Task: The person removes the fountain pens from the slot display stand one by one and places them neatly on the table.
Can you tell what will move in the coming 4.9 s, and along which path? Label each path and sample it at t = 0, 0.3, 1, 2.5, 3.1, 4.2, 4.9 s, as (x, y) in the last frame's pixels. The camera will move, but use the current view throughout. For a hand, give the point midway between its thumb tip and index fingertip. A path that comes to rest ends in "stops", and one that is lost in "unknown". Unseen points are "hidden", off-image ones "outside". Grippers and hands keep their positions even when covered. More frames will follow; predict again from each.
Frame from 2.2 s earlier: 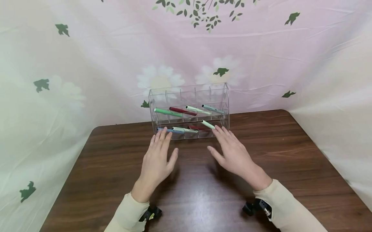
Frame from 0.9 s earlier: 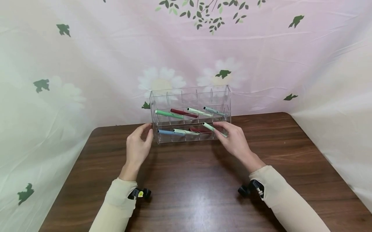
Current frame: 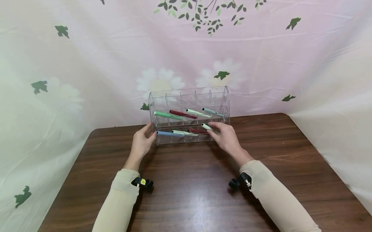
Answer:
pale green fountain pen: (212, 130) (212, 130) (214, 130) (221, 123) (228, 127) (234, 141) (235, 148)
right hand: (211, 127) (211, 128) (212, 128) (222, 119) (230, 122) (238, 131) (239, 138)

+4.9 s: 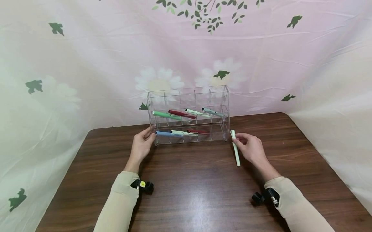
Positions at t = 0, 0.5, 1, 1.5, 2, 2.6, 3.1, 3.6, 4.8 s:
right hand: (238, 138) (237, 141) (237, 143) (241, 138) (241, 132) (234, 123) (228, 116) (220, 112) (212, 110)

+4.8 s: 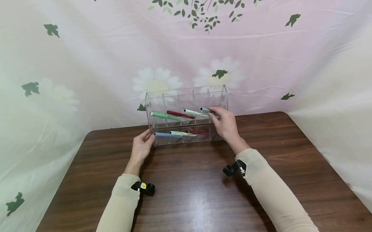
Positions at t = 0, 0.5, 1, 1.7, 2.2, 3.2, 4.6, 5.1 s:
grey-blue fountain pen: (212, 111) (213, 111) (215, 109) (220, 106) (220, 109) (230, 123) (239, 141) (239, 146)
right hand: (210, 110) (212, 109) (217, 105) (221, 103) (223, 106) (232, 118) (241, 134) (242, 138)

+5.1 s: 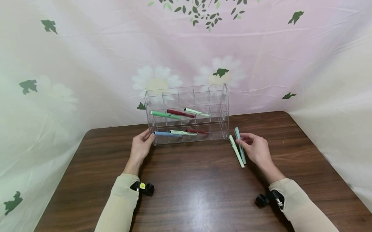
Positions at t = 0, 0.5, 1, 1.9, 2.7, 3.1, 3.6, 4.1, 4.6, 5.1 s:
grey-blue fountain pen: (240, 146) (242, 149) (242, 150) (241, 151) (241, 154) (241, 154) (241, 154) (241, 154) hidden hidden
right hand: (243, 138) (244, 141) (243, 143) (244, 144) (243, 132) (238, 129) (228, 125) (218, 120) (209, 115) (203, 112)

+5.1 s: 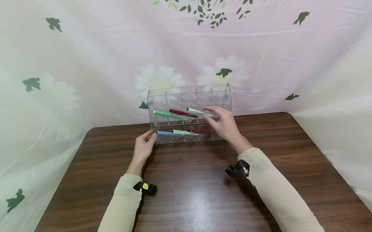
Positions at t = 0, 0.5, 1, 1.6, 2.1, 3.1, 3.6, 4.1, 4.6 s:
mint-white fountain pen: (199, 112) (199, 112) (198, 112) (199, 112) (201, 111) (205, 101) (207, 101) (214, 106) (221, 112)
right hand: (206, 112) (201, 110) (199, 111) (199, 111) (200, 110) (205, 99) (209, 99) (215, 104) (222, 108)

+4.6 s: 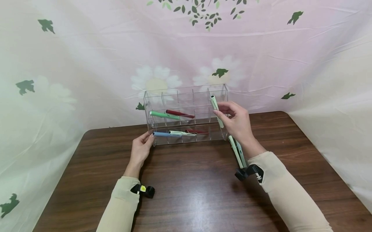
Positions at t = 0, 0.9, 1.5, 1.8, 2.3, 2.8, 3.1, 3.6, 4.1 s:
mint-white fountain pen: (217, 112) (225, 122) (232, 128) (236, 133) (242, 139) (246, 144) (246, 147) (245, 151) (245, 152)
right hand: (218, 108) (226, 117) (233, 122) (237, 126) (244, 132) (249, 137) (249, 141) (247, 145) (249, 144)

